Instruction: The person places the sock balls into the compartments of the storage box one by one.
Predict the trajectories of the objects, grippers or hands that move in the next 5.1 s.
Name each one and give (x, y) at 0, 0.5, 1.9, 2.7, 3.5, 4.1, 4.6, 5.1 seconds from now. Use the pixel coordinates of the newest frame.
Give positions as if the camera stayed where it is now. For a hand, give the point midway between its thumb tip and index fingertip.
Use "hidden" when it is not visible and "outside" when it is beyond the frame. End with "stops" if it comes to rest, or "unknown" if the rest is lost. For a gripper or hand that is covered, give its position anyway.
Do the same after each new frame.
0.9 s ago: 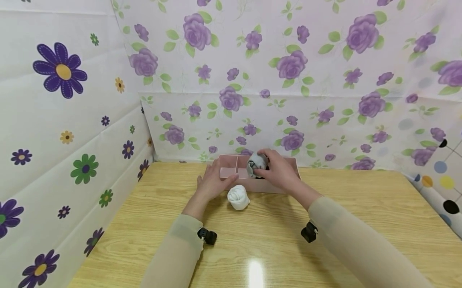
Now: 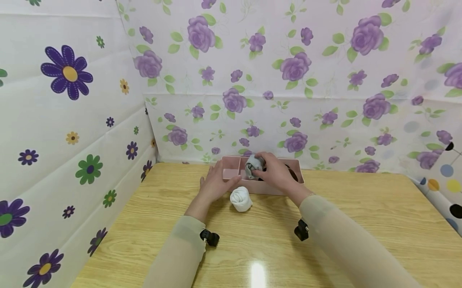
right hand: (251, 163) (248, 162) (269, 163) (287, 167) stops

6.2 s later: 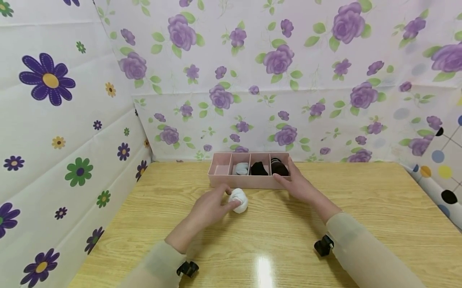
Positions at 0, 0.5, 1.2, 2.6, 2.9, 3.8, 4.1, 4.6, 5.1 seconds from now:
white sock ball: (238, 201) (240, 202) (245, 212) (244, 212) (238, 202) (222, 167) (220, 159) stops
left hand: (233, 196) (238, 196) (244, 208) (243, 207) (239, 198) (221, 164) (218, 158) stops

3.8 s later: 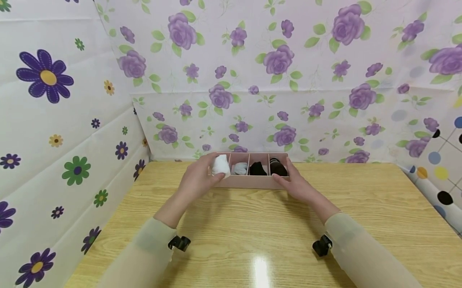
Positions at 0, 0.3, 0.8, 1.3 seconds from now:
white sock ball: (221, 166) (219, 159) stops

